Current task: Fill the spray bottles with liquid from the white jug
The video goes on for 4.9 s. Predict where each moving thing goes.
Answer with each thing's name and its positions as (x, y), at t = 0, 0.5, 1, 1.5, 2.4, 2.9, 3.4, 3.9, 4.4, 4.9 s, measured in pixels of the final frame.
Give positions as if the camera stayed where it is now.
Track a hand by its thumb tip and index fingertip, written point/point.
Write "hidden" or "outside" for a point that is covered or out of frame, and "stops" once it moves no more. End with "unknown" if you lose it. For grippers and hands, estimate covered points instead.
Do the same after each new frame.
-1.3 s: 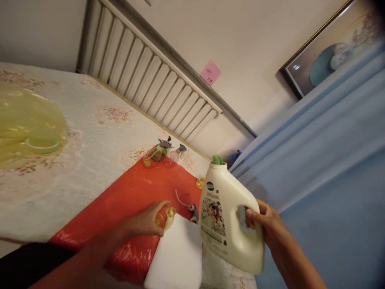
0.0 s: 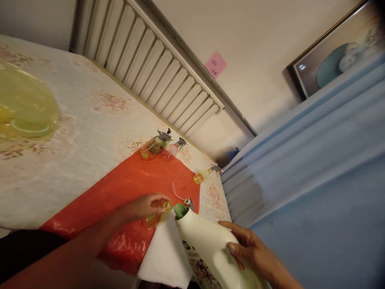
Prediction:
right hand: (228, 245)/(216, 230) (225, 240)/(213, 227) (226, 239)/(214, 223) stops

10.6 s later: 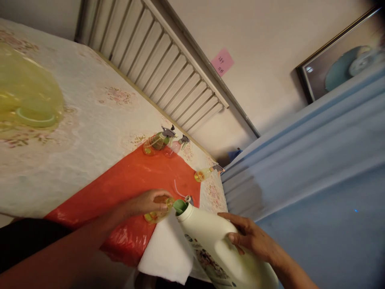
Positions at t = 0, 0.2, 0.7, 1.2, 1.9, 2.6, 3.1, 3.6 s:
white jug with green spout: (221, 250) (219, 250) (213, 232) (184, 200) (153, 165) stops
clear yellow spray bottle body: (157, 210) (157, 210) (158, 210) (162, 208) stops
grey spray trigger head with tube: (189, 200) (189, 200) (189, 200) (189, 200) (191, 201) (191, 201) (201, 198) (221, 191)
left hand: (168, 207)/(172, 199) (168, 207)/(172, 200) (167, 208)/(172, 199) (162, 221)/(168, 196) stops
right hand: (227, 236)/(216, 219) (227, 237)/(215, 220) (221, 221)/(215, 206) unknown

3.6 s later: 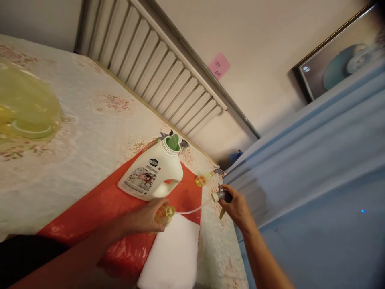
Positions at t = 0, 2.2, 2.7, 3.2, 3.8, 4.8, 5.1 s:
clear yellow spray bottle body: (163, 216) (163, 216) (162, 217) (161, 217) (164, 224) (171, 223) (171, 224)
grey spray trigger head with tube: (223, 197) (177, 209) (174, 211) (173, 208) (178, 205) (198, 215) (197, 216)
right hand: (221, 199)/(218, 187) (179, 213)/(180, 212) (177, 213)/(174, 213) (175, 210)/(172, 208) (172, 214)/(171, 208) (189, 206)/(176, 205) (185, 211)/(175, 207)

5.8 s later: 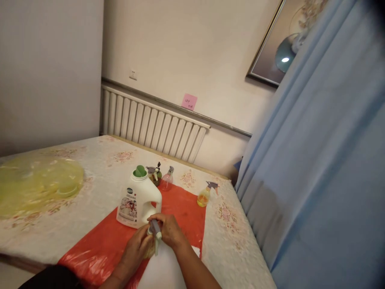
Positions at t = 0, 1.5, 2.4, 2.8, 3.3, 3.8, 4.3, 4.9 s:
grey spray trigger head with tube: (155, 228) (151, 226) (151, 223) stops
left hand: (152, 234)/(155, 226) (151, 235)/(153, 234) (150, 235)/(151, 230) (150, 235)/(151, 226) stops
right hand: (155, 228)/(146, 221) (152, 232)/(155, 225) stops

